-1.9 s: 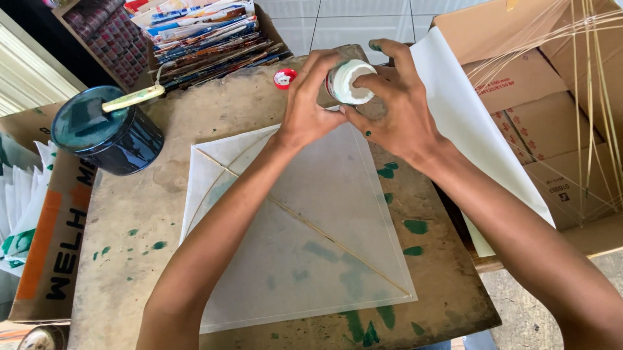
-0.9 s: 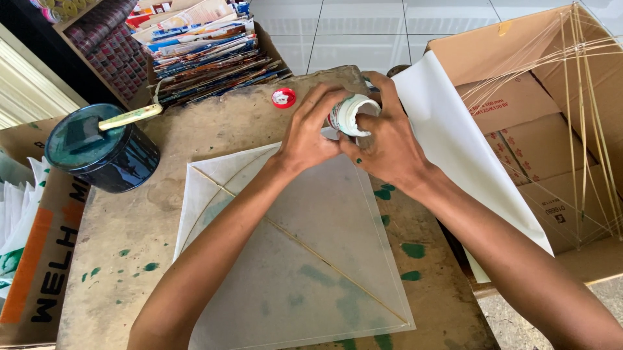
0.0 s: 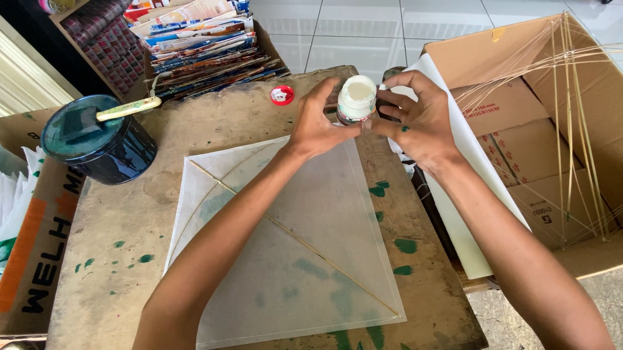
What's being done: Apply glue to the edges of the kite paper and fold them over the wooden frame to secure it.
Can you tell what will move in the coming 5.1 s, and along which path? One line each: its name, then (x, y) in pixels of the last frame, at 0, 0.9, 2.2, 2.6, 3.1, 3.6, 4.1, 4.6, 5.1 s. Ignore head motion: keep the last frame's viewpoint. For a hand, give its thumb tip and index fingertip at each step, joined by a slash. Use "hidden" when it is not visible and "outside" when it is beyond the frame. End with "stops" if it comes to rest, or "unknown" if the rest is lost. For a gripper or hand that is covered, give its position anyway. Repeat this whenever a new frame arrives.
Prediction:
white glue jar: (356, 101) (376, 118) (383, 116) stops
white paper kite with wooden frame: (287, 239) (287, 239) (287, 239) (287, 239) (287, 239) (294, 239) (308, 244) (303, 248) (299, 251)
left hand: (361, 121)/(349, 83) (382, 138)/(370, 109) (324, 138)/(330, 126) (327, 123)/(328, 114) (328, 127)/(329, 120) (329, 134)/(335, 129) (330, 140)/(340, 134) (330, 143)/(351, 135) (330, 144)/(351, 135)
right hand: (369, 122)/(383, 85) (394, 118)/(402, 82) (387, 133)/(391, 103) (373, 169)/(373, 136) (370, 172)/(366, 143) (377, 164)/(368, 143) (369, 162)/(368, 142) (368, 162)/(361, 138) (364, 162)/(360, 139)

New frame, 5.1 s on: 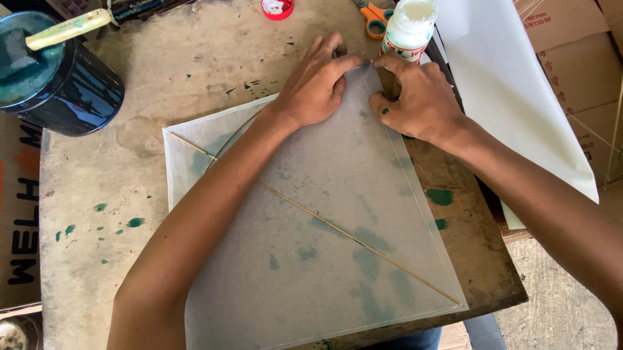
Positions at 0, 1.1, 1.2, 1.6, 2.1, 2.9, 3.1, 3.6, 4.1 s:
right hand: (380, 99)/(374, 68) (377, 99)/(373, 70) (379, 98)/(372, 70) (380, 99)/(373, 74) (381, 99)/(375, 78) (405, 134)/(390, 116) (411, 104)/(379, 73) (401, 95)/(372, 62) (396, 97)/(371, 67)

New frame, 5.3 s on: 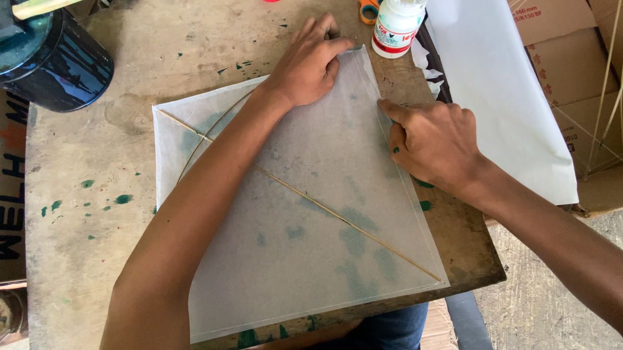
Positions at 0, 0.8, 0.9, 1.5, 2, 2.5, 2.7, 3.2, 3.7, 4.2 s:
white glue jar: (398, 24) (404, 26) (402, 26) (397, 19) (401, 19) (398, 9) (393, 13) (400, 13) stops
left hand: (330, 59)/(355, 44) (332, 57)/(350, 27) (356, 61)/(354, 3) (402, 54)/outside (399, 44)/outside (403, 44)/outside (403, 43)/outside (375, 44)/(377, 16) (367, 101)/(383, 89) (373, 100)/(387, 92)
right hand: (408, 128)/(384, 104) (392, 47)/(406, 0) (387, 48)/(401, 11) (396, 48)/(399, 26) (393, 48)/(400, 36) (407, 42)/outside (438, 55)/(440, 7) (433, 111)/(403, 101) (424, 101)/(399, 91) (431, 109)/(397, 95)

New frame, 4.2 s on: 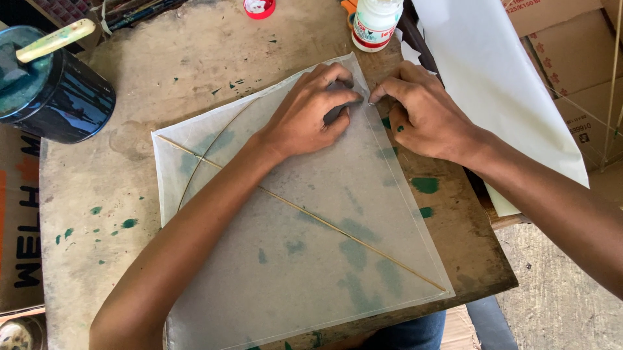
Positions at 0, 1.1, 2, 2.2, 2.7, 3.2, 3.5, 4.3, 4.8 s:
left hand: (347, 109)/(360, 100) (343, 109)/(353, 100) (340, 109)/(351, 99) (342, 111)/(346, 105) (338, 111)/(348, 102) (335, 113)/(347, 102) (337, 111)/(348, 100) (375, 52)/outside (365, 36)/outside
right hand: (407, 111)/(372, 101) (402, 125)/(368, 108) (415, 127)/(372, 96) (401, 117)/(365, 102) (397, 130)/(361, 99) (408, 148)/(370, 126) (411, 153)/(376, 138) (364, 38)/outside (370, 39)/(380, 38)

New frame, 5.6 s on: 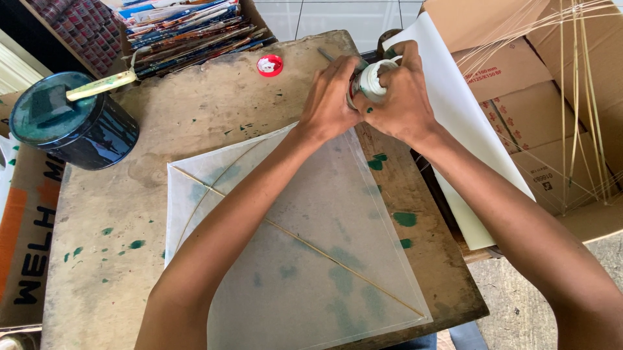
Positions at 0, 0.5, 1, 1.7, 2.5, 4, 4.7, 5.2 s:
white glue jar: (372, 84) (369, 82) (363, 82) (364, 83) (360, 91) stops
left hand: (368, 101)/(361, 67) (375, 108)/(355, 72) (375, 106)/(356, 68) (374, 107)/(356, 70) (342, 163)/(353, 157) (345, 174)/(350, 164) stops
right hand: (363, 101)/(373, 104) (381, 95)/(389, 60) (395, 111)/(390, 72) (399, 107)/(386, 68) (391, 170)/(374, 154) (382, 176)/(367, 164) (395, 201)/(374, 196) (397, 173)/(368, 156)

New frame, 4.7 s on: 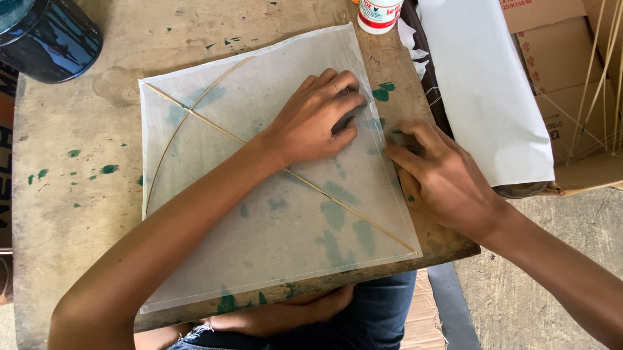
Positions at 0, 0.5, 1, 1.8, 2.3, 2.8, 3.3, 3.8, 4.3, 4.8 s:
white glue jar: (380, 13) (380, 13) (380, 13) (380, 13) (380, 13) (380, 13) (380, 13) (380, 13) (380, 13) outside
left hand: (350, 121)/(358, 109) (353, 121)/(359, 109) (352, 121)/(357, 106) (350, 122)/(365, 110) (356, 142)/(372, 139) (361, 144)/(372, 138) (362, 144)/(373, 137) (357, 146)/(372, 136) (378, 47)/outside (377, 8)/outside
right hand: (407, 158)/(384, 151) (414, 125)/(381, 103) (402, 124)/(372, 107) (422, 152)/(390, 135) (418, 157)/(394, 143) (418, 179)/(393, 154) (428, 175)/(399, 168) (442, 170)/(406, 154) (400, 23)/outside (372, 10)/outside

